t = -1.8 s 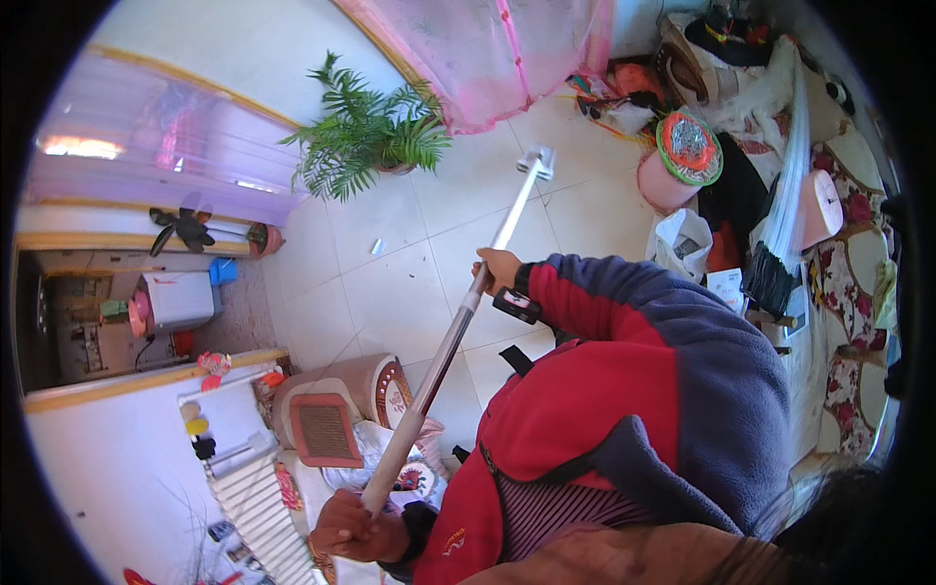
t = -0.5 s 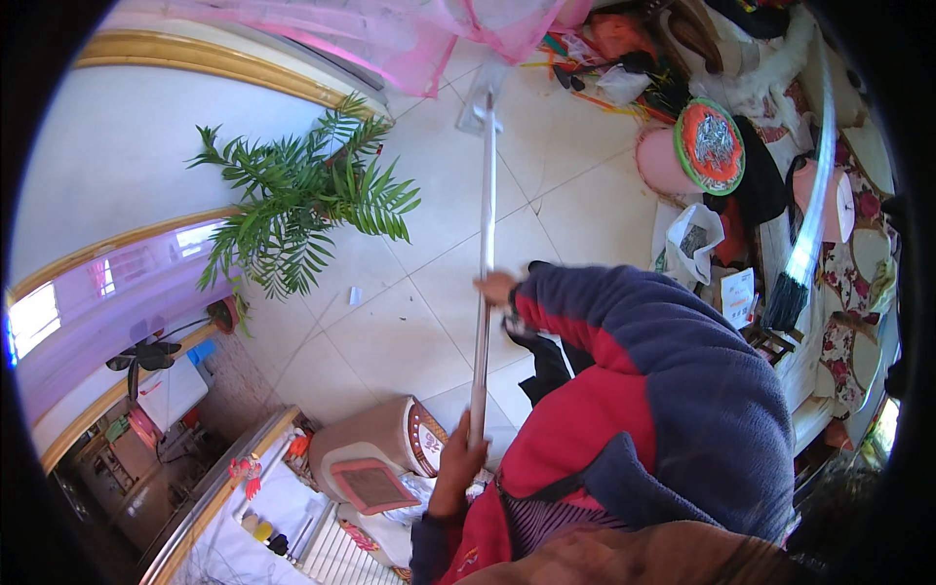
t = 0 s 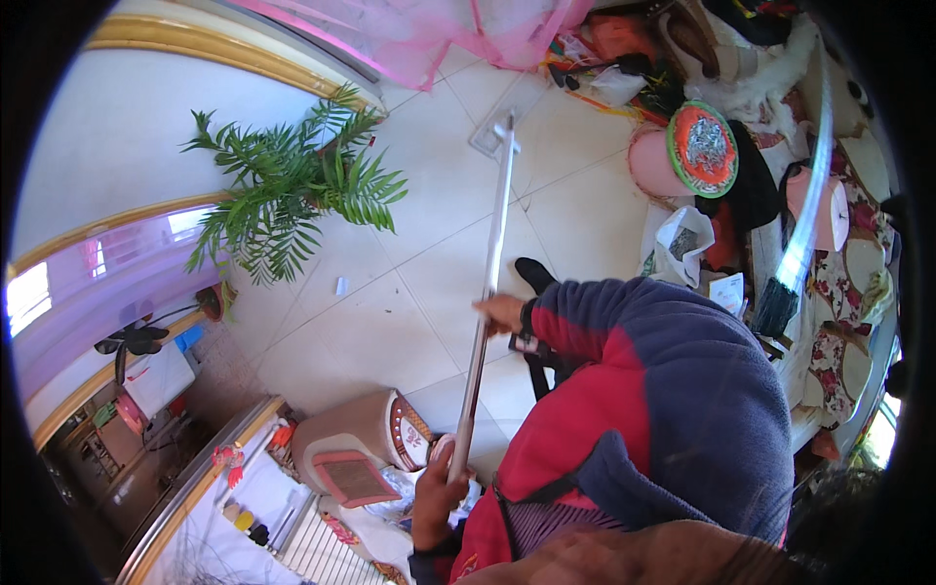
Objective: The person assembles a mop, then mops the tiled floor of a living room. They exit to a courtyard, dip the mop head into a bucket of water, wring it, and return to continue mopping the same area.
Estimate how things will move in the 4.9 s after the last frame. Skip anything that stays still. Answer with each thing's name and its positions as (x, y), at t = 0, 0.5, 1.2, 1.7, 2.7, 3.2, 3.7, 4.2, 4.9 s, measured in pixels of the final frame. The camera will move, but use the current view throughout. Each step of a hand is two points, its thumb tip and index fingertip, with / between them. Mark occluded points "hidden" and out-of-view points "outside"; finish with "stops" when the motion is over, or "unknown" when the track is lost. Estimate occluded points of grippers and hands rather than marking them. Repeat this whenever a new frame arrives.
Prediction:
flat mop with long silver handle: (494, 263) (530, 352) (459, 260) (437, 290) (452, 345) (470, 460) (383, 393) (426, 468) (340, 404)
small white paper scrap: (341, 285) (341, 285) (341, 285) (341, 285) (341, 285) (341, 285) (341, 285) (402, 381) (437, 408)
left hand: (467, 478)/(454, 446) (514, 541)/(498, 520) (479, 436)/(464, 416) (478, 499)/(460, 478) (518, 491)/(496, 477) outside/(527, 581) (454, 517)/(433, 506) outside (431, 507)/(416, 500)
right hand: (471, 302)/(479, 323) (502, 406)/(512, 415) (453, 261)/(458, 273) (444, 332)/(452, 346) (462, 346)/(475, 347) (491, 474)/(503, 480) (405, 376)/(420, 386) (460, 514)/(471, 517) (380, 407)/(383, 396)

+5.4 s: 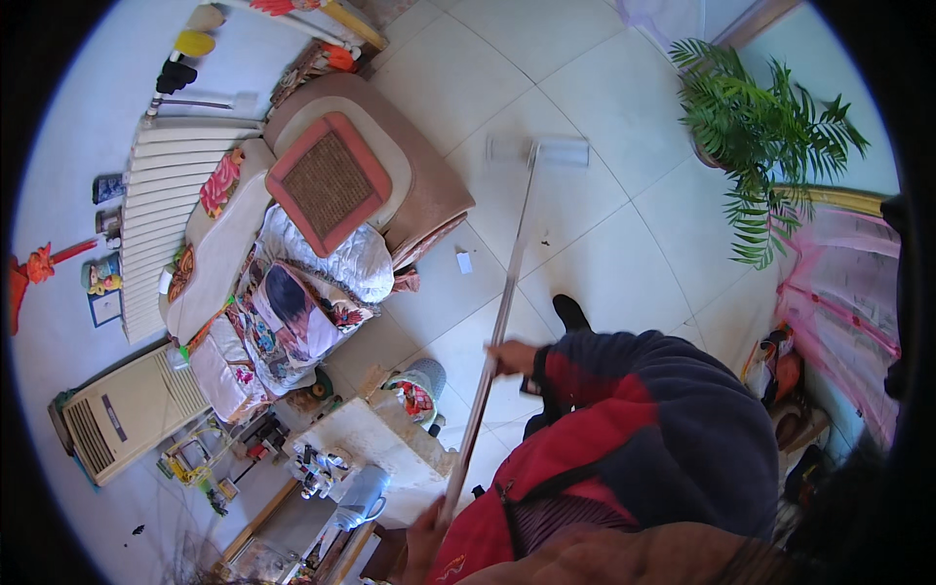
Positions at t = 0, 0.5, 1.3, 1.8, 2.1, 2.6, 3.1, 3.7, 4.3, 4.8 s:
flat mop with long silver handle: (512, 278) (501, 147) (433, 174) (458, 102) (417, 10) (508, 120) (447, 94) (506, 212) (573, 278) (613, 372)
left hand: (449, 516)/(437, 491) (476, 285)/(466, 263) (448, 323)/(446, 293) (386, 373)/(393, 368) (378, 358)/(384, 351) (384, 331)/(390, 324) (375, 339)/(380, 330) (423, 415)/(427, 405) (474, 466)/(473, 455) (524, 483)/(524, 468)
right hand: (483, 345)/(489, 367) (480, 226)/(482, 216) (436, 258)/(434, 270) (519, 169)/(519, 184) (460, 32)/(458, 45) (678, 272)/(679, 262) (558, 151)/(561, 161) (639, 314)/(641, 309) (673, 372)/(670, 365) (679, 475)/(681, 467)

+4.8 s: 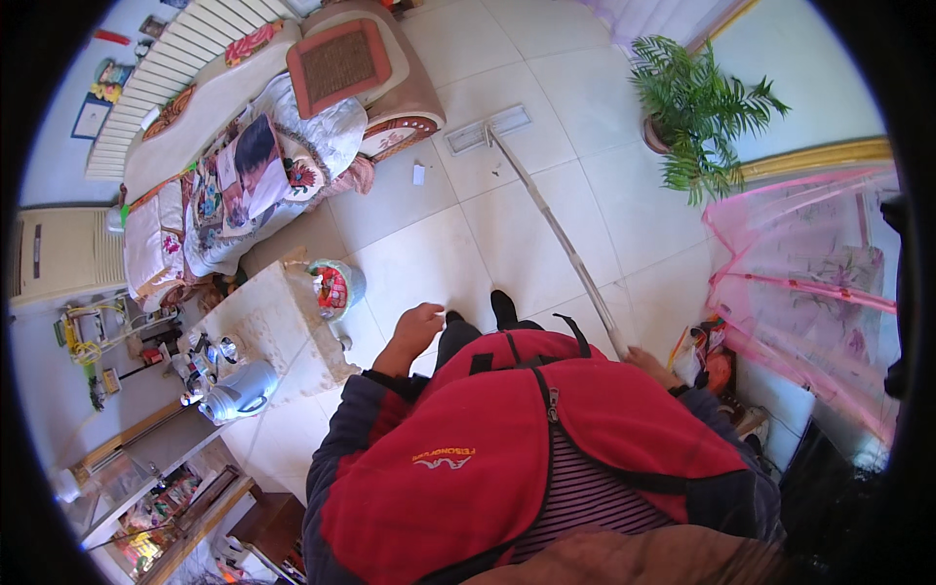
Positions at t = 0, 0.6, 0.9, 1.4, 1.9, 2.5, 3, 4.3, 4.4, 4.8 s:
flat mop with long silver handle: (548, 216) (465, 232) (444, 279) (390, 378) (424, 260) (371, 298) (373, 370) (372, 417) (364, 425) (415, 338)
left hand: (440, 318)/(442, 308) (442, 342)/(452, 322) (403, 424)/(406, 404) (325, 540)/(322, 516) (369, 409)/(362, 382) (355, 471)/(341, 445) (363, 520)/(350, 498) (305, 542)/(301, 522) (290, 551)/(285, 533) (330, 474)/(330, 454)
right hand: (623, 356)/(623, 352) (456, 251)/(459, 256) (442, 319)/(442, 308) (370, 416)/(375, 431) (418, 286)/(428, 277) (369, 323)/(374, 333) (366, 386)/(382, 396) (348, 456)/(357, 461) (335, 460)/(340, 476) (397, 348)/(398, 344)

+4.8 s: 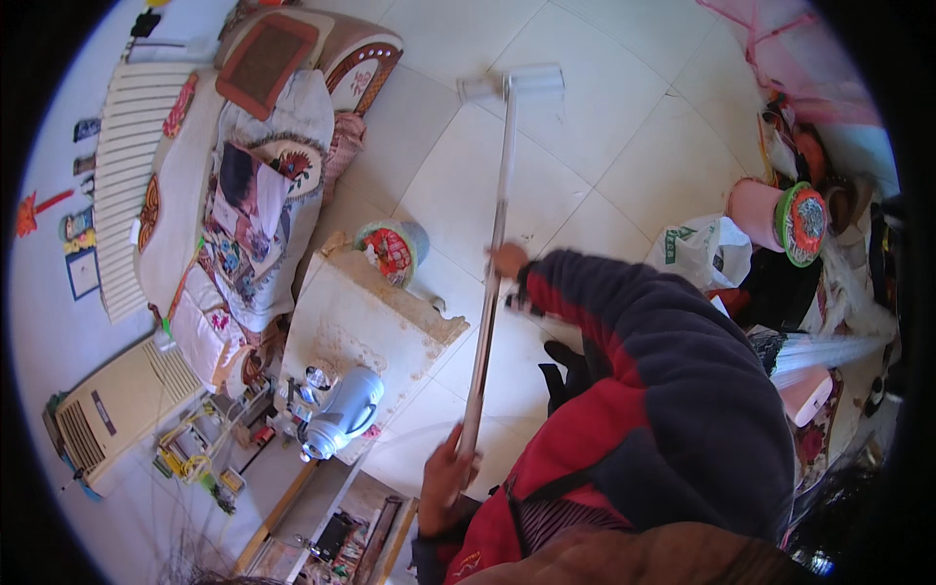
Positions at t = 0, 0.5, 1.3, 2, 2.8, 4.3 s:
flat mop with long silver handle: (499, 227) (542, 289) (574, 286) (628, 277) (484, 439) (411, 523)
small white paper scrap: hidden hidden hidden hidden (490, 334) (426, 444)
left hand: (472, 451)/(462, 425) (471, 479)/(465, 452) (458, 482)/(453, 452) (528, 428)/(530, 396) (381, 561)/(378, 546) outside
right hand: (487, 261)/(487, 258) (520, 306)/(524, 303) (526, 278)/(518, 289) (580, 271)/(581, 278) (456, 440)/(459, 439) (409, 522)/(411, 521)

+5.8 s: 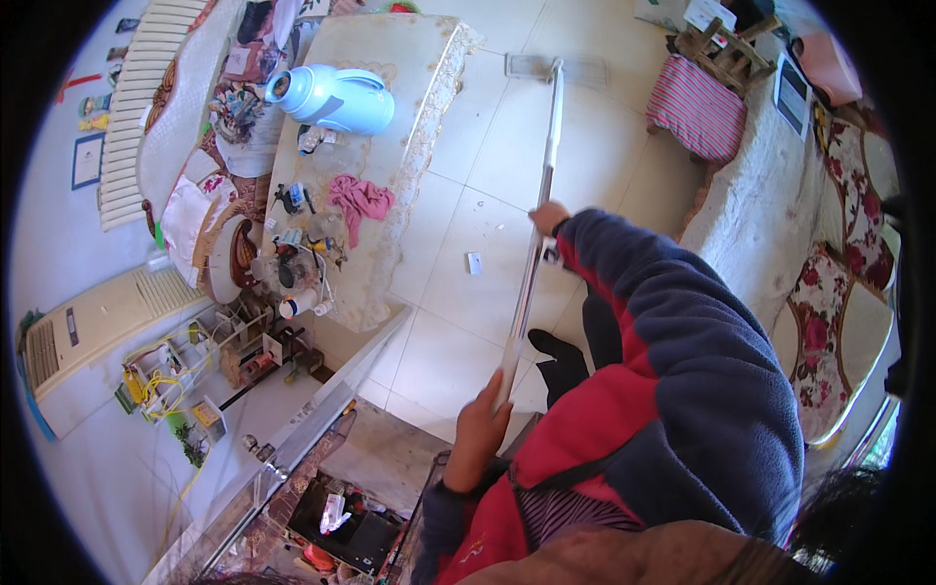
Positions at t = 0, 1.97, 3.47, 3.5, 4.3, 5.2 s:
flat mop with long silver handle: (544, 197) (481, 301) (474, 279) (472, 278) (471, 328) (501, 394)
left hand: (508, 403)/(495, 369) (464, 484)/(451, 462) (529, 391)/(517, 381) (527, 387)/(516, 378) (542, 428)/(535, 418) (562, 560)/(559, 543)
right hand: (535, 221)/(535, 219) (485, 304)/(485, 301) (482, 307)/(497, 298) (479, 303)/(494, 294) (483, 349)/(498, 341) (528, 433)/(546, 430)

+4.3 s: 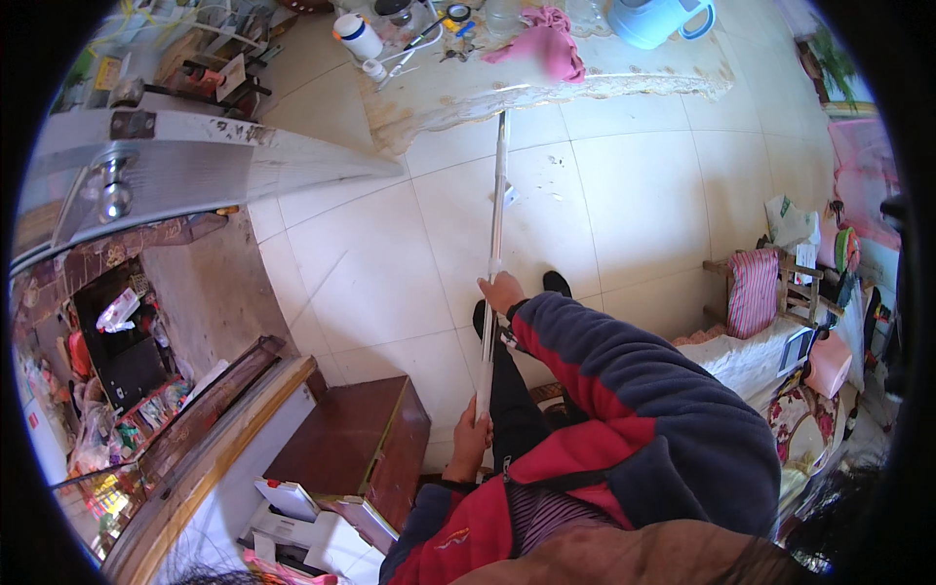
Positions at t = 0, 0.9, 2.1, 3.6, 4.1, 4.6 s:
flat mop with long silver handle: (496, 249) (521, 349) (524, 358) (565, 344) (694, 279) (592, 254)
small white paper scrap: (509, 195) (509, 195) (502, 251) (381, 456) hidden hidden
left hand: (487, 413)/(478, 395) outside/(463, 567) outside (379, 560)/(372, 550) (620, 383)/(641, 378) (412, 453)/(416, 444)
right hand: (479, 279)/(495, 285) (491, 412)/(505, 421) (491, 378)/(492, 374) (511, 326)/(516, 313) (653, 244)/(641, 246) (524, 228)/(525, 243)

